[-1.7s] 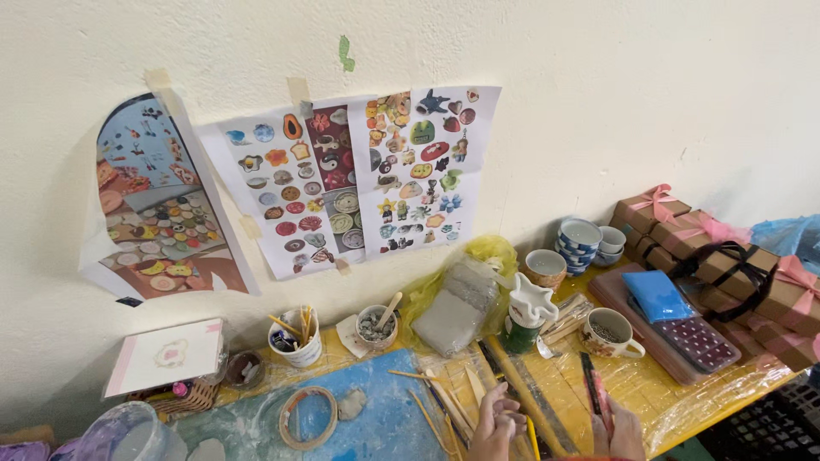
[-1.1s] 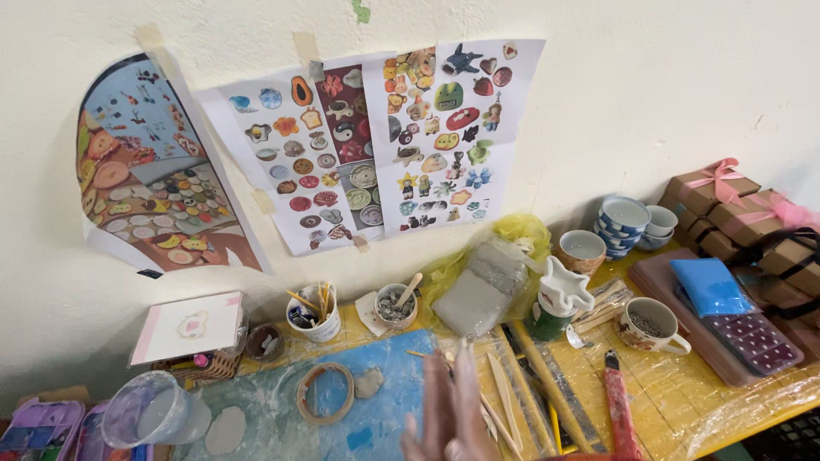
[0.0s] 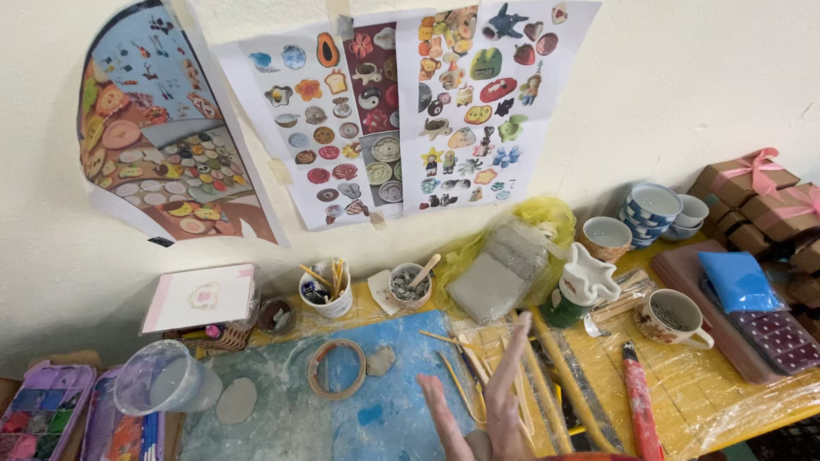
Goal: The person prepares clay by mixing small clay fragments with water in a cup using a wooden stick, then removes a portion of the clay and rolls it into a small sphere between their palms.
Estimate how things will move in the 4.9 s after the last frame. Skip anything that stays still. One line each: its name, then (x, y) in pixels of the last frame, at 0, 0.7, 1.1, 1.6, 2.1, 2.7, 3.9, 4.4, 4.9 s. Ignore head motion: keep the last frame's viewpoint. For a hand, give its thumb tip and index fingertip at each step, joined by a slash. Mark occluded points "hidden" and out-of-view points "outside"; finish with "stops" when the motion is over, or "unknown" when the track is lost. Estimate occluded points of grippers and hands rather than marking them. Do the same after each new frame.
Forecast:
small gray clay ball: hidden (450, 453) (413, 458) (412, 432) (414, 431) (413, 424) outside outside outside
left hand: (506, 401)/(477, 349) (442, 398)/(427, 360) (387, 401)/(411, 372) (414, 444)/(420, 424) (419, 451)/(423, 428) (412, 443)/(416, 420) outside outside outside
right hand: (463, 380)/(478, 329) (455, 404)/(468, 355) outside/(408, 434) (413, 451)/(399, 411) (420, 450)/(405, 415) (416, 447)/(400, 407) outside outside outside/(379, 447)

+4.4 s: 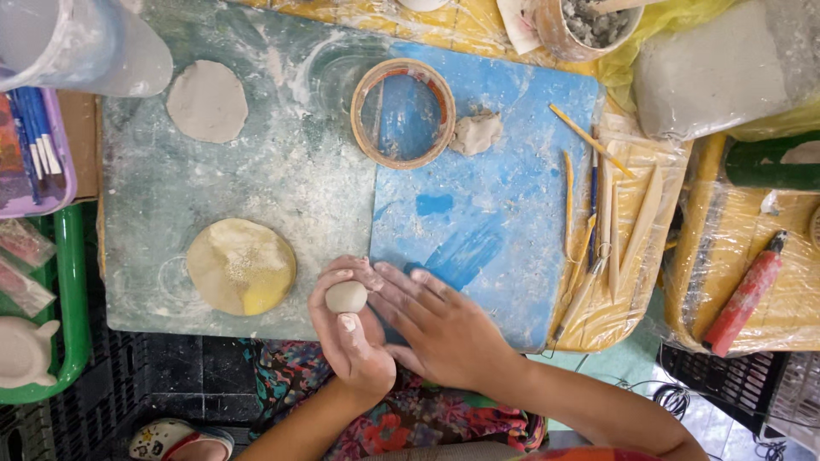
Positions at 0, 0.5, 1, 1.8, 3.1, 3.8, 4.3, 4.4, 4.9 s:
small gray clay ball: (346, 297) (342, 294) (354, 294) (421, 323) (425, 309) (433, 311) (460, 289) stops
left hand: (344, 317)/(349, 276) (344, 311)/(347, 270) (351, 311)/(353, 271) (426, 326)/(433, 306) (430, 310)/(434, 294) (433, 314)/(440, 300) (458, 312)/(457, 267) (464, 321)/(458, 266) (547, 252)/(604, 185)
right hand: (389, 349)/(376, 287) (411, 320)/(418, 243) (469, 247)/(494, 179) (491, 359)/(477, 283) (609, 231)/(595, 174) (550, 251)/(566, 217) (587, 241)/(543, 181) (609, 243)/(547, 171) (765, 167)/(716, 83)

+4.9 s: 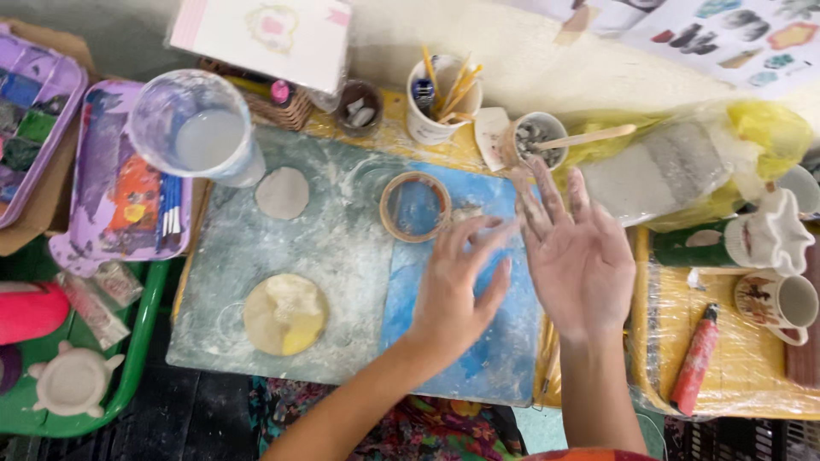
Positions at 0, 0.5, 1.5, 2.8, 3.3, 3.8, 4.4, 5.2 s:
flat wooden sculpting tool: (567, 284) (567, 284) (567, 284) (567, 284) (611, 306) (541, 176) (543, 170) (543, 169)
left hand: (507, 270)/(527, 219) (569, 156)/(580, 101) (559, 329)/(570, 319) (550, 303)/(558, 297) (590, 300)/(606, 286) (535, 201)/(534, 193) (533, 189)/(526, 178) (534, 181)/(530, 170)
right hand: (599, 206)/(571, 171) (634, 179)/(641, 169) (675, 206)/(658, 196) (630, 233)/(616, 223) (671, 222)/(637, 210) (698, 186)/(617, 130) (662, 149)/(594, 97) (674, 154)/(598, 106)

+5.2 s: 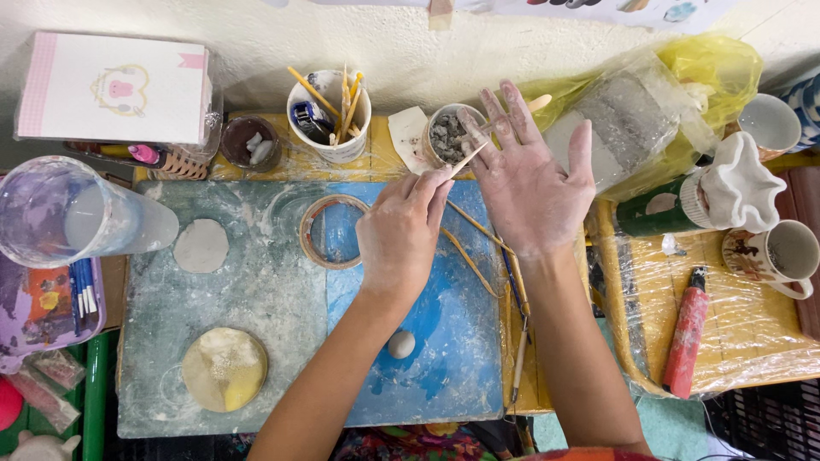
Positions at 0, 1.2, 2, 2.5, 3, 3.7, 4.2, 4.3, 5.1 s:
flat wooden sculpting tool: (459, 166) (447, 149) (445, 145) (433, 146) (466, 166) (464, 168) (461, 168) (460, 169) (452, 160)
left hand: (448, 182)/(442, 172) (437, 169)/(431, 160) (435, 166)/(431, 152) (428, 162)/(421, 155) (452, 188)/(449, 176) (454, 189)/(452, 177) (450, 187)/(446, 176) (449, 187)/(446, 175) (441, 181)/(439, 167)
right hand: (591, 121)/(503, 85) (590, 132)/(522, 103) (582, 136)/(524, 105) (597, 138)/(540, 128) (613, 130)/(557, 124) (609, 125)/(557, 112) (596, 127)/(548, 133) unknown

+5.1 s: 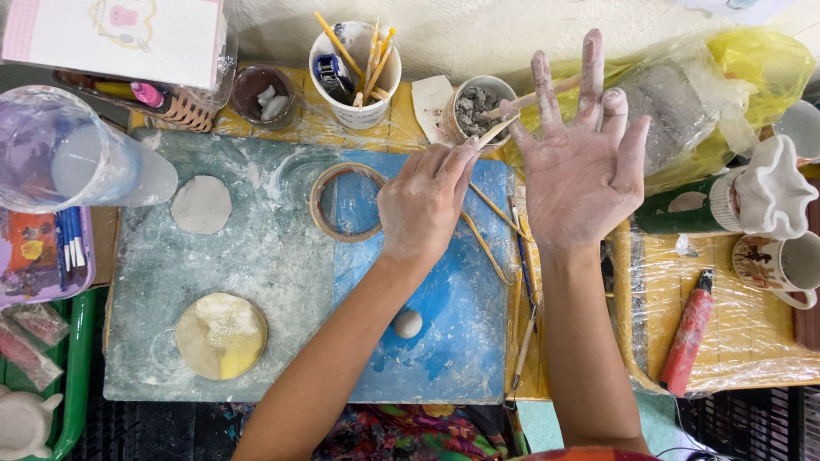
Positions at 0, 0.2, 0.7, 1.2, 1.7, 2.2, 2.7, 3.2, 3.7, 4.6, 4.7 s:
flat wooden sculpting tool: (486, 138) (482, 136) (476, 130) (475, 132) (498, 148) (492, 144) (481, 136) (478, 129) (468, 122) (465, 116) (446, 115)
left hand: (470, 160)/(472, 145) (468, 159)/(470, 142) (465, 154)/(466, 135) (461, 151)/(454, 142) (480, 169)/(476, 158) (474, 171)/(477, 150) (468, 159)/(466, 145) (461, 154)/(464, 134) (450, 146)/(453, 129) (449, 141)/(450, 127) (450, 132)/(446, 114)
right hand: (648, 118)/(599, 116) (645, 118)/(598, 117) (632, 121)/(587, 123) (642, 132)/(573, 85) (616, 125)/(543, 68) (625, 120)/(531, 74) (633, 124)/(527, 81) (634, 129)/(521, 87) (625, 133)/(517, 95) (605, 130)/(501, 100) (608, 129)/(496, 98)

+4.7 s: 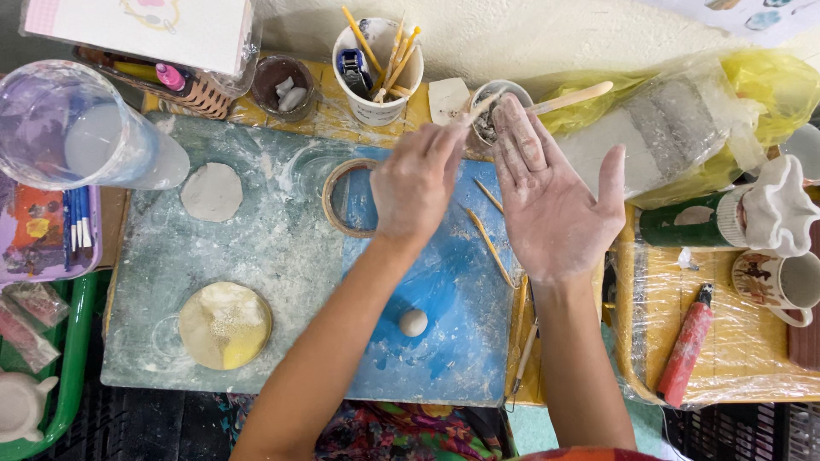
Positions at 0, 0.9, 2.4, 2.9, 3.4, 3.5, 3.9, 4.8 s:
flat wooden sculpting tool: (469, 118) (481, 133) (484, 165) (479, 146) (481, 266) (484, 285) (485, 271) (477, 272)
left hand: (471, 135)/(469, 117) (469, 154)/(470, 137) (485, 171)/(485, 153) (473, 158)/(473, 140) (475, 265)/(477, 258) (474, 287)/(473, 279) (475, 275)/(478, 242) (537, 165)/(523, 109)
right hand: (630, 144)/(522, 105) (542, 160)/(565, 148) (525, 140)/(510, 151) (518, 135)/(522, 125) (571, 149)/(573, 129) (585, 171)/(590, 136) (550, 205)/(564, 179) (562, 162)/(574, 113)

